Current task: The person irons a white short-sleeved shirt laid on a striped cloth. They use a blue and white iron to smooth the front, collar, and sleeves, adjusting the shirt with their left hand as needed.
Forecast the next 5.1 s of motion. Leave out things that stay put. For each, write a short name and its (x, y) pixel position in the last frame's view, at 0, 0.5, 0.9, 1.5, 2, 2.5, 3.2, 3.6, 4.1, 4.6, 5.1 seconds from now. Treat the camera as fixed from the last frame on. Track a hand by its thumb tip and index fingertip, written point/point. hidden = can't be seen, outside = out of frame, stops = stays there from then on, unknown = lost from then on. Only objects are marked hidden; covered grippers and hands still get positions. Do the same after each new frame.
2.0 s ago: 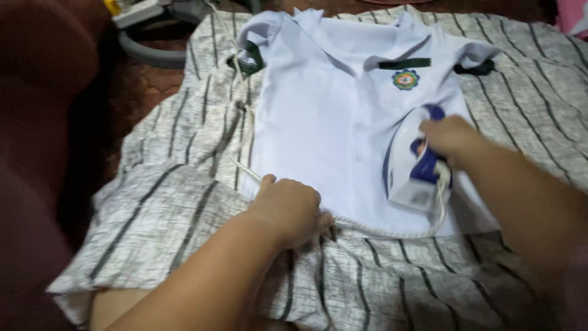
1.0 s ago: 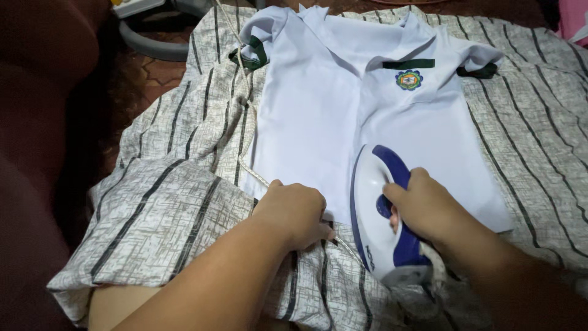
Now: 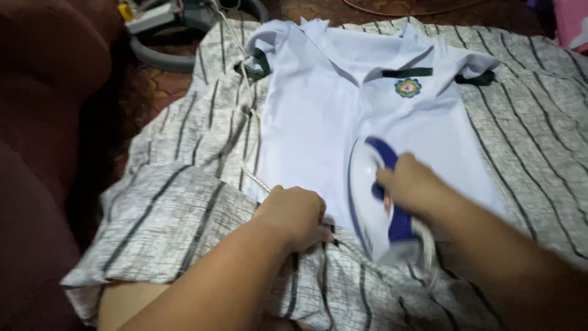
blue and white iron: (382, 200) (391, 201) (421, 172) (447, 186) (460, 164) (486, 180) (457, 197) (411, 204) (392, 210) (407, 214) (452, 206)
white braided iron cord: (264, 186) (267, 188) (270, 190) (281, 193) (281, 191) (289, 188) (272, 176) (333, 195) (326, 204) (331, 191) (331, 189)
left hand: (330, 242)/(313, 228) (334, 237)/(318, 228) (341, 236)/(328, 226) (355, 238)/(335, 230) (356, 233)/(338, 224) (360, 235)/(346, 227) (346, 211)/(336, 211) (330, 190)/(318, 191) (318, 194)/(309, 193) (319, 188)/(311, 188) (321, 190)/(313, 189)
right hand: (379, 174)/(397, 178) (390, 174)/(405, 178) (419, 141)/(431, 164) (443, 152)/(453, 175) (461, 134)/(467, 155) (493, 152)/(499, 176) (487, 158)/(481, 171) (440, 161)/(437, 168) (465, 155)/(458, 163) (480, 163)/(466, 174) (497, 168)/(474, 181)

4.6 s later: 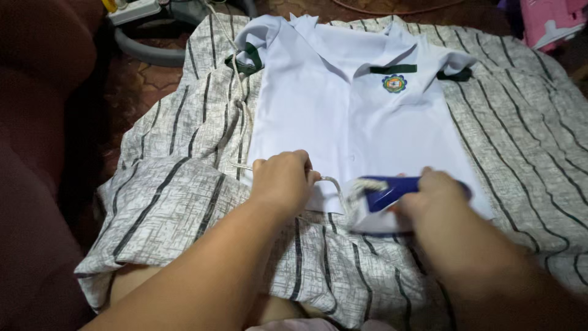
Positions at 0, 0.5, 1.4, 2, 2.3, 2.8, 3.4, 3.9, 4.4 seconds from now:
blue and white iron: (395, 202) (437, 193) (403, 171) (396, 165) (432, 140) (435, 178) (439, 128) (428, 175) (433, 127)
white braided iron cord: (326, 179) (326, 178) (335, 182) (333, 181) (335, 177) (338, 179) (338, 167) (338, 173) (334, 163)
left hand: (314, 176)/(307, 177) (317, 178)/(309, 178) (324, 180)/(318, 185) (325, 174)/(318, 184) (326, 174)/(321, 185) (330, 177)/(322, 187) (327, 173)/(321, 180) (327, 173)/(321, 182) (322, 170)/(315, 176)
right hand: (461, 152)/(448, 163) (476, 156)/(456, 169) (418, 133)/(411, 148) (410, 133)/(405, 147) (436, 111)/(441, 112) (447, 148)/(442, 160) (449, 89)/(443, 99) (440, 143)/(437, 159) (444, 94)/(440, 103)

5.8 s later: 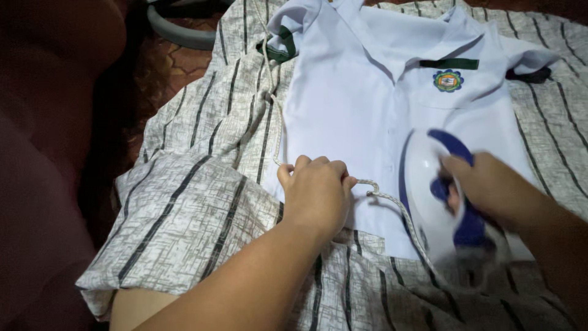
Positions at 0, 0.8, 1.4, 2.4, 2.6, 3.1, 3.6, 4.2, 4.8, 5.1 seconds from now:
blue and white iron: (443, 200) (489, 215) (468, 202) (455, 185) (456, 189) (456, 198) (461, 206) (473, 202) (409, 153) (418, 198)
white braided iron cord: (364, 182) (373, 187) (369, 192) (370, 197) (368, 202) (367, 204) (369, 203) (369, 199) (364, 207) (361, 213)
left hand: (351, 180)/(345, 183) (357, 184)/(351, 186) (356, 191)/(349, 196) (357, 196)/(350, 199) (357, 199)/(348, 202) (355, 203)/(346, 204) (356, 200)/(348, 202) (355, 200)/(347, 203) (354, 201)/(347, 202) (352, 207)/(346, 206)
right hand: (444, 162)/(443, 189) (500, 179)/(492, 200) (472, 161)/(473, 186) (457, 147)/(457, 173) (461, 154)/(459, 179) (463, 162)/(459, 187) (469, 168)/(469, 192) (471, 160)/(469, 181) (408, 118)/(409, 145) (420, 162)/(425, 187)

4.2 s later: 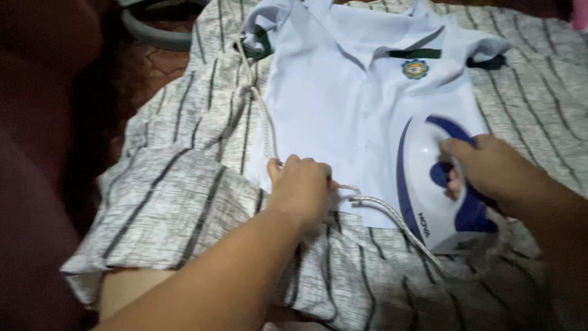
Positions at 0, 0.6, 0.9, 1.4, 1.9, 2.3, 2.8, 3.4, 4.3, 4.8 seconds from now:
blue and white iron: (443, 186) (384, 144) (393, 185) (393, 200) (383, 195) (384, 185) (465, 182) (466, 181) (462, 148) (478, 162)
white braided iron cord: (345, 188) (341, 196) (338, 202) (343, 211) (264, 155) (265, 154) (354, 192) (358, 189) (357, 191) (359, 194)
left hand: (332, 189)/(326, 193) (331, 190)/(325, 192) (330, 196)/(324, 196) (328, 196)/(321, 194) (318, 202)/(315, 196) (315, 199)/(317, 195) (345, 189)/(338, 191) (344, 189)/(336, 192) stops
right hand: (439, 146)/(439, 166) (381, 110)/(384, 136) (393, 150)/(400, 175) (388, 164)/(399, 181) (378, 156)/(388, 177) (373, 144)/(387, 165) (470, 145)/(468, 168) (468, 145)/(465, 165) (467, 114)/(470, 138) (488, 128)/(490, 152)

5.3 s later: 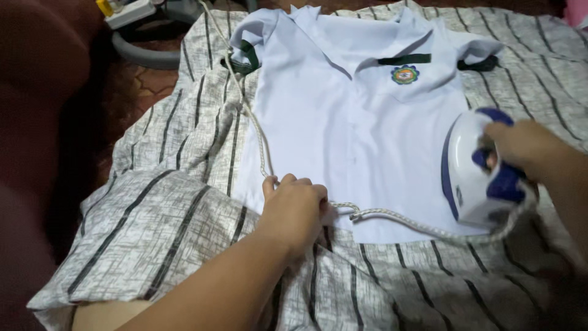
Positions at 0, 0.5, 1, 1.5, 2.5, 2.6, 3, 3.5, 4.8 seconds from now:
blue and white iron: (482, 167) (507, 197) (436, 199) (438, 202) (380, 170) (397, 171) (432, 177) (341, 123) (442, 62)
white braided iron cord: (342, 205) (346, 217) (287, 153) (289, 141) (325, 192) (324, 190) (313, 173) (275, 193) (240, 108)
left hand: (330, 209)/(322, 212) (325, 220)/(324, 220) (353, 209)/(356, 207) (345, 197)/(350, 197) (305, 193)/(306, 192) (302, 196)/(304, 196) (285, 178)/(285, 177) (239, 175)/(234, 160) (201, 113)/(202, 107)
right hand: (490, 137)/(495, 161) (506, 154)/(511, 178) (443, 203)/(440, 191) (449, 203)/(446, 192) (382, 164)/(384, 156) (392, 164)/(392, 158) (424, 158)/(437, 159) (327, 82)/(330, 99) (445, 108)/(453, 70)

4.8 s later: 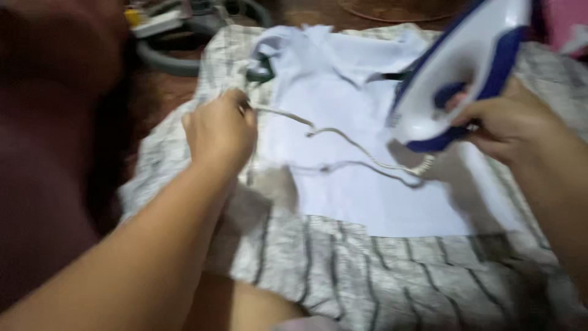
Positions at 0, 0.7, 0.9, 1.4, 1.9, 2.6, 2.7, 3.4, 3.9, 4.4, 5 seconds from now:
blue and white iron: (459, 78) (197, 75) (196, 72) (193, 67) (193, 71) (204, 73) (209, 72) stops
white short-sleeved shirt: (367, 131) (367, 131) (367, 131) (367, 131) (367, 131) (367, 131) (367, 131) (374, 134) (372, 142) (403, 203) (401, 188)
white braided iron cord: (276, 112) (85, 78) (100, 120) (108, 128) (122, 132) stops
left hand: (249, 112)/(249, 108) (156, 116)/(142, 96) (171, 125)/(160, 105) (196, 132)/(188, 126) (209, 152)/(205, 153) (215, 150)/(211, 152) (221, 151)/(216, 151) (268, 189)/(263, 188) (267, 188)/(259, 183) (299, 277)/(278, 260) (321, 204)/(304, 193)
right hand: (461, 119)/(468, 86) (217, 118)/(231, 88) (216, 123)/(224, 103) (214, 119)/(221, 99) (209, 117)/(226, 94) (221, 120)/(243, 98) (226, 119)/(247, 97) (494, 201)/(505, 207) (503, 217)/(513, 216) (555, 281)/(562, 279) (425, 152)/(428, 159)

